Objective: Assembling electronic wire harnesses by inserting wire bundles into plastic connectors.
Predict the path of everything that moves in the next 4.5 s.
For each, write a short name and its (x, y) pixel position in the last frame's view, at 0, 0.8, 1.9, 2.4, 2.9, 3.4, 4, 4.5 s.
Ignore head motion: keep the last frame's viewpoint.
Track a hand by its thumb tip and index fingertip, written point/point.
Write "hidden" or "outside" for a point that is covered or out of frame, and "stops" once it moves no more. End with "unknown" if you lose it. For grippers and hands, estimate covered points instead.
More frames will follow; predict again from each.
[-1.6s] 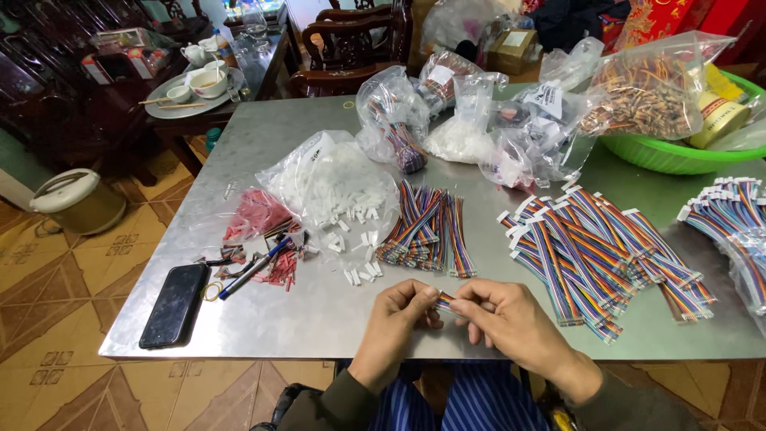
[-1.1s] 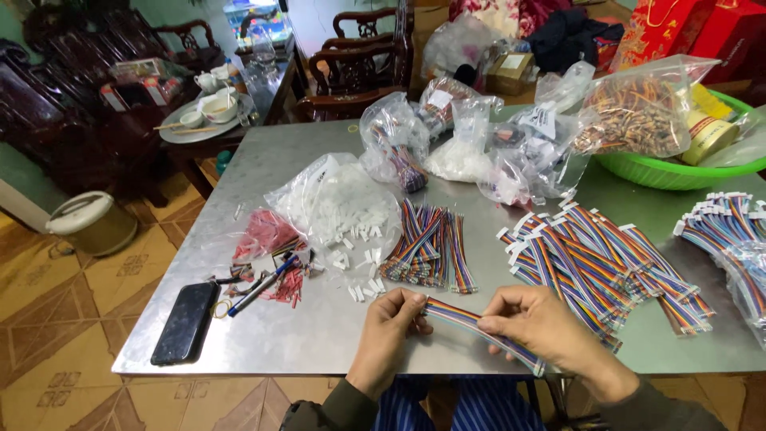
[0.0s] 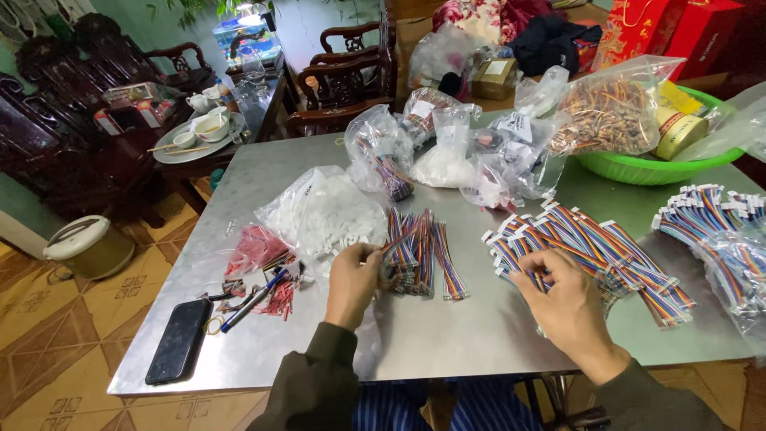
split rainbow ribbon cable: (393, 244) (478, 298) (451, 301) (474, 322) (476, 345) (459, 385) (467, 382) (459, 324)
left hand: (377, 252)/(386, 259) (443, 347)/(445, 343) (442, 343)/(440, 352) (467, 364)/(460, 372) (453, 348)/(446, 329) (435, 329)/(432, 332) (436, 331)/(432, 339) (409, 315)/(400, 306)
right hand: (517, 276)/(523, 273) (449, 306)/(458, 336) (434, 332)/(427, 329) (463, 297)/(469, 300) (455, 306)/(464, 317) (426, 345)/(432, 356) (437, 349)/(452, 354) (439, 324)/(439, 330)

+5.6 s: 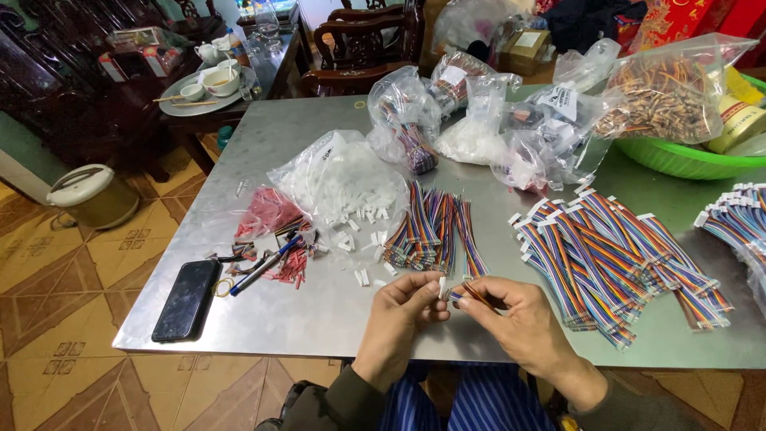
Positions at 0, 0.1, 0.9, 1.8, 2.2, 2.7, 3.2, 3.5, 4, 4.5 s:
split rainbow ribbon cable: (476, 299) (476, 300) (472, 301) (473, 303) (477, 307) (463, 303) (461, 302) (455, 307) (455, 303) (494, 303)
small white plastic connector: (443, 286) (445, 288) (450, 294) (450, 298) (448, 295) (449, 290) (449, 290) (449, 291) (446, 291) (499, 240)
left hand: (437, 285)/(444, 278) (440, 287)/(446, 281) (447, 291)/(451, 285) (449, 302)/(453, 289) (446, 300)/(451, 290) (446, 290)/(448, 306) (441, 288)/(443, 309) (445, 291)/(443, 309) (440, 287)/(438, 311) (499, 347)/(496, 356)
right hand: (460, 301)/(454, 304) (461, 301)/(455, 304) (465, 302)/(480, 322) (461, 305)/(463, 321) (456, 310)/(456, 318) (454, 303)/(464, 320) (453, 303)/(451, 308) (454, 302)/(449, 310) (448, 308)/(456, 323) (503, 270)/(491, 272)

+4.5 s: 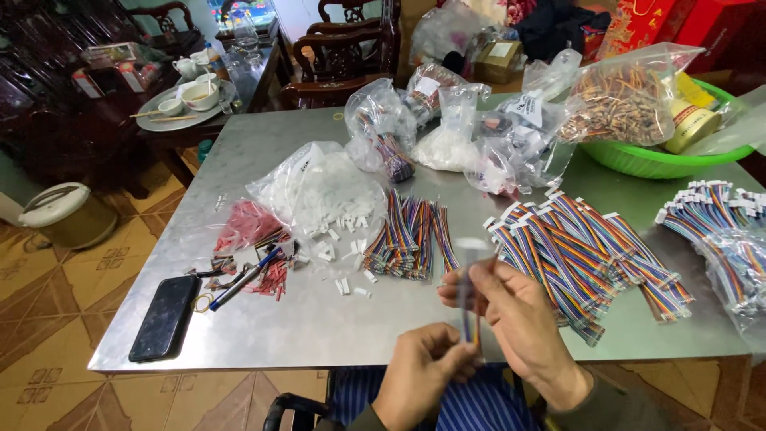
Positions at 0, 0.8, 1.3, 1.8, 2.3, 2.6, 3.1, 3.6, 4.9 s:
split rainbow ribbon cable: (469, 305) (472, 304) (462, 366) (469, 352) (482, 358) (483, 360) (485, 360) (485, 364) (452, 320)
small white plastic connector: (472, 244) (470, 240) (427, 320) (425, 314) (428, 302) (430, 303) (433, 304) stops
left hand: (477, 348)/(473, 357) (477, 359)/(463, 362) (440, 309)/(434, 291) (430, 299)/(434, 299) (425, 301)/(430, 294) (425, 303)/(433, 295) (428, 304)/(435, 299) (433, 310)/(437, 300) (435, 310)/(434, 303)
right hand: (476, 273)/(465, 275) (477, 277)/(477, 278) (438, 319)/(451, 331) (440, 309)/(439, 316) (447, 308)/(447, 317) (446, 310)/(445, 318) (446, 309)/(448, 322) (449, 310)/(453, 321) (443, 308)/(445, 319)

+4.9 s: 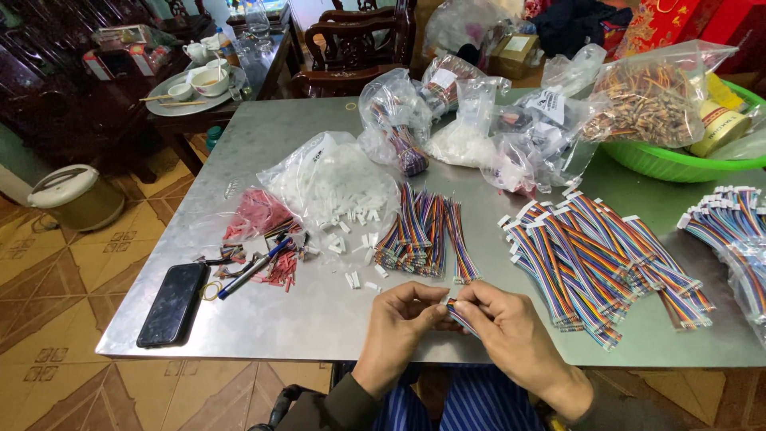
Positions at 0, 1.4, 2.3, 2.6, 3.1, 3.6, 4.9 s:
split rainbow ribbon cable: (464, 317) (491, 335) hidden hidden hidden hidden hidden
small white plastic connector: (450, 303) (441, 284) hidden hidden hidden hidden hidden
split rainbow ribbon cable: hidden hidden (479, 242) (452, 267) (433, 258) (386, 204) (439, 288)
rainbow ribbon cable: (460, 244) (460, 244) (486, 266) (496, 274) (473, 242) (484, 271) (476, 267)
left hand: (447, 307)/(446, 299) (430, 291)/(432, 287) (442, 295)/(452, 290) (441, 302)/(446, 301) (407, 296)/(416, 273) (373, 251)/(368, 223) (441, 322)/(422, 278)
right hand: (456, 305)/(457, 316) (463, 310)/(469, 320) (477, 270)/(476, 255) (445, 329)/(436, 287) (446, 292)/(450, 263) (476, 253)/(476, 248) (434, 321)/(440, 325)

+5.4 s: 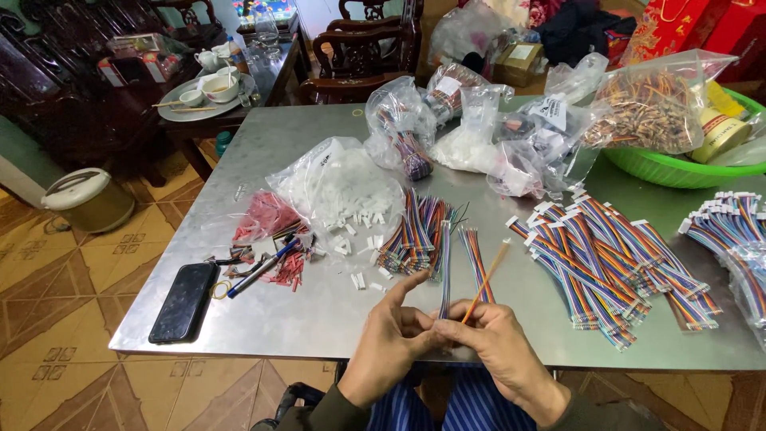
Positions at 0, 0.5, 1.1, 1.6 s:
split rainbow ribbon cable: (458, 290) (465, 294) (493, 322) (471, 380)
left hand: (450, 330)/(430, 272) (451, 344)/(434, 272) (475, 375)/(467, 302) (450, 317)/(445, 323)
right hand: (438, 325)/(442, 328) (436, 324)/(443, 331) (486, 280)/(495, 283) (441, 335)/(457, 345)

